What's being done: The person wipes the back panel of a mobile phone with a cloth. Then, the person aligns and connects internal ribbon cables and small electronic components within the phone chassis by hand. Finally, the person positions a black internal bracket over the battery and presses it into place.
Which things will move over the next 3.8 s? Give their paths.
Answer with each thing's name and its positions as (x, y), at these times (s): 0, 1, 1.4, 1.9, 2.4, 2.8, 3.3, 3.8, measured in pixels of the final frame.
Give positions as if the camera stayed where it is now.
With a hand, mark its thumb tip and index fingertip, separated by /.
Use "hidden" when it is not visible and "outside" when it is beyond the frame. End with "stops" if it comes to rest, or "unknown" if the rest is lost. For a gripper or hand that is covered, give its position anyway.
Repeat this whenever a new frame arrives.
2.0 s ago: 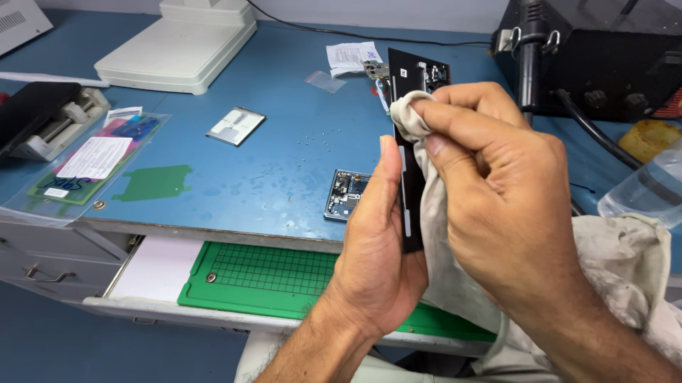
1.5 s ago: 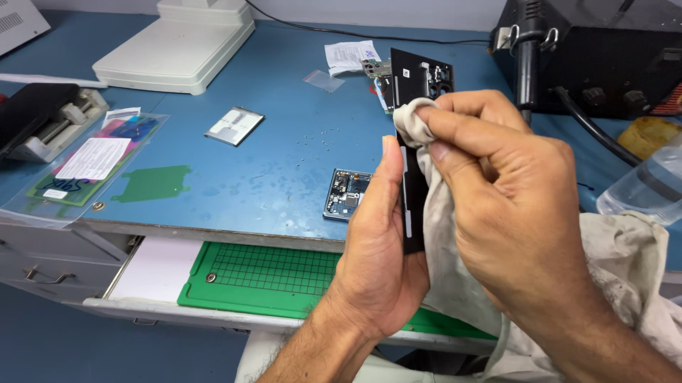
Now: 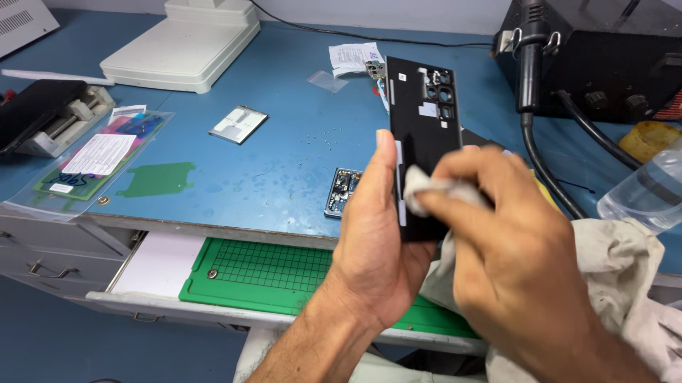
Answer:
black phone back panel: (427, 147) (442, 155) (448, 157) (450, 159) (447, 145) (444, 160) (437, 166) (418, 226)
off-white cloth: (458, 271) (490, 267) (497, 268) (494, 273) (485, 279) (487, 288) (507, 251) (526, 269)
left hand: (379, 139)/(446, 143) (398, 146)/(454, 142) (405, 146)/(460, 143) (409, 147)/(465, 147) (405, 142)/(462, 147) (402, 143)/(460, 144) (396, 134)/(456, 157) (407, 213)/(431, 225)
right hand: (465, 223)/(423, 194) (485, 125)/(460, 101) (501, 120)/(473, 96) (504, 136)/(461, 107) (489, 169)/(451, 162) (494, 176)/(462, 149) (544, 163)/(528, 147) (571, 171)/(520, 185)

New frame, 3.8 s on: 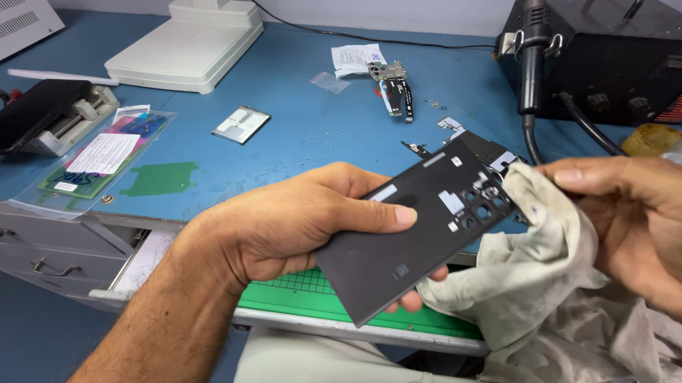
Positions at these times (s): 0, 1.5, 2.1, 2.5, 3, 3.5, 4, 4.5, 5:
black phone back panel: (418, 228) (447, 291) (438, 244) (437, 230) (455, 242) (475, 234) (434, 218) (447, 192) (445, 181)
off-white cloth: (527, 271) (559, 309) (548, 310) (532, 299) (521, 298) (510, 311) (500, 324) (489, 309) (473, 323)
left hand: (407, 215)/(431, 227) (449, 286)/(456, 289) (441, 231)/(458, 236) (451, 221)/(460, 225) (460, 240)/(461, 246) (473, 247)/(450, 256) (434, 203)/(445, 218) (449, 185)/(442, 198) (442, 181)/(439, 200)
right hand: (572, 173)/(521, 187) (524, 202)/(502, 219) (550, 243)/(537, 256) (565, 220)/(530, 237) (548, 220)/(523, 230) (515, 234)/(491, 241) (511, 253)/(491, 262) (490, 211)/(486, 226) (487, 231)/(488, 245)

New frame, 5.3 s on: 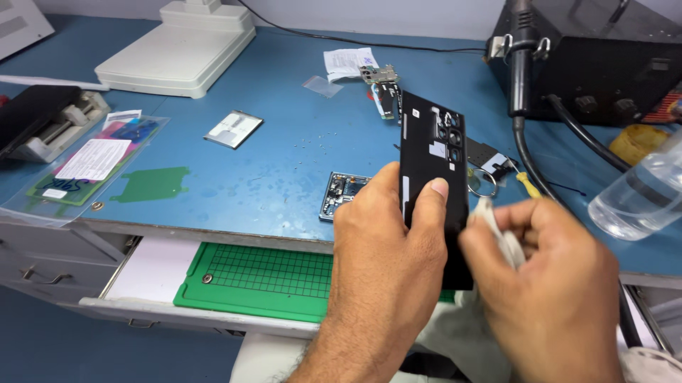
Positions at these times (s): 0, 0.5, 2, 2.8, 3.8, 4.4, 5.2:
black phone back panel: (437, 181) (443, 180) (424, 152) (437, 140) (428, 143) (442, 157) (435, 167)
off-white cloth: (467, 324) (483, 317) (467, 310) (457, 317) (451, 323) (467, 314) (457, 312)
left hand: (439, 174)/(434, 190) (449, 175)/(441, 191) (426, 155)/(421, 169) (438, 146)/(424, 169) (429, 153)/(425, 168) (440, 166)/(434, 185) (436, 174)/(428, 193)
right hand: (474, 219)/(486, 230) (483, 196)/(494, 206) (462, 207)/(461, 212) (465, 218)/(464, 226) (459, 237)/(464, 246) (472, 193)/(467, 204) (464, 205)/(467, 205)

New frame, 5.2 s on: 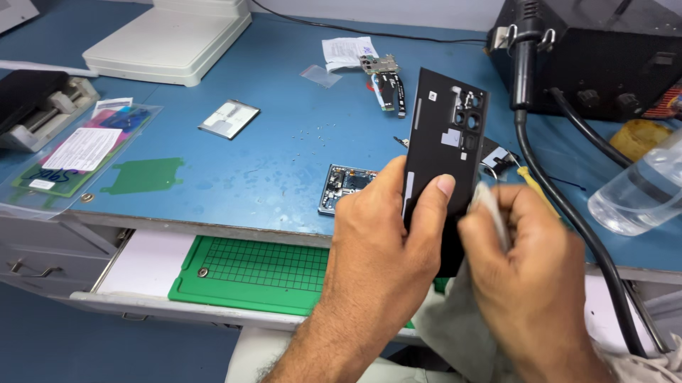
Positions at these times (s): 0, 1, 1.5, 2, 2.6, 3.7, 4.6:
black phone back panel: (444, 170) (406, 154) (400, 140) (379, 140) (380, 141) (501, 217) (451, 302)
off-white cloth: (460, 319) (479, 310) (465, 338) (466, 333) (468, 349) hidden hidden
left hand: (446, 177)/(436, 196) (406, 156)/(408, 171) (402, 135)/(400, 158) (375, 136)/(385, 152) (378, 138)/(394, 146) (474, 191)/(492, 214) (440, 299)/(460, 291)
right hand: (471, 210)/(474, 210) (490, 219)/(487, 205) (492, 275)/(476, 258) (515, 298)/(489, 285) (521, 371)/(488, 322) (601, 168)/(579, 156) (548, 211)/(547, 221)

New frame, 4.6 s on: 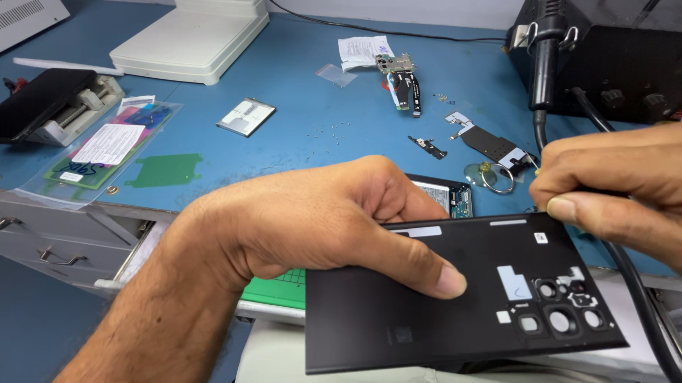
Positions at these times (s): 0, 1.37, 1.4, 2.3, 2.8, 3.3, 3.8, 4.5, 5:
black phone back panel: (458, 293) (283, 107) (279, 103) (287, 82) (281, 81) stops
open phone chassis with battery: (435, 198) (435, 198) (435, 198) (435, 198) (390, 171) (390, 169) (349, 144) (354, 155) (367, 152)
motherboard with ribbon cables: (400, 78) (400, 78) (400, 78) (400, 78) (400, 78) (400, 78) (400, 78) (402, 77) (471, 24)
left hand: (448, 290)/(469, 284) (276, 108)/(279, 113) (272, 108)/(274, 112) (290, 88)/(258, 68) (273, 96)/(265, 104) (380, 204)/(384, 245) (371, 160)/(381, 146) (370, 172)/(376, 150) (337, 116)/(383, 133)
right hand: (563, 206)/(562, 216) (562, 223)/(558, 206) (561, 225)/(557, 209) (507, 213)/(506, 185) (412, 226)/(426, 151) (410, 224)/(422, 136) (435, 78)/(432, 88) (416, 59)/(415, 63) (498, 1)/(480, 14)

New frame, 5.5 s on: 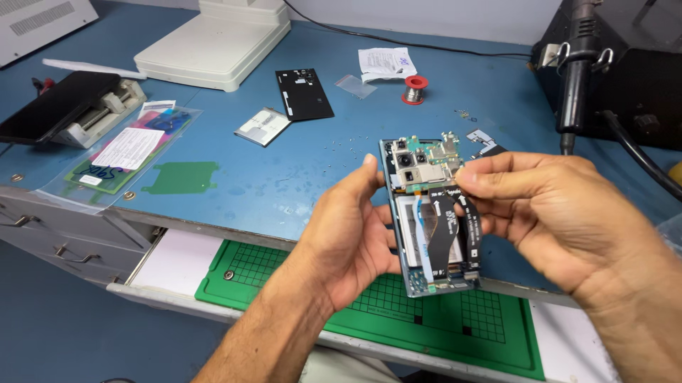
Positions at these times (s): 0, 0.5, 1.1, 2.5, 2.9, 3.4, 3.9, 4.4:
open phone chassis with battery: (428, 221) (432, 224) (433, 232) (444, 253) (439, 254) (441, 265) (439, 262) (433, 269)
motherboard with ribbon cables: (432, 186) (426, 191) (426, 197) (432, 211) (428, 215) (434, 222) stops
left hand: (369, 159)/(416, 169) (373, 167)/(425, 181) (382, 175)/(426, 183) (386, 184)/(437, 207) (386, 192)/(431, 209) (422, 243)/(437, 221) (422, 244)/(435, 221) (422, 249)/(428, 227)
right hand: (478, 175)/(470, 176) (458, 186)/(450, 190) (464, 187)/(467, 195) (427, 178)/(425, 166) (429, 185)/(422, 175) (432, 194)/(436, 189) (438, 197)/(444, 192) (438, 196)/(434, 193)

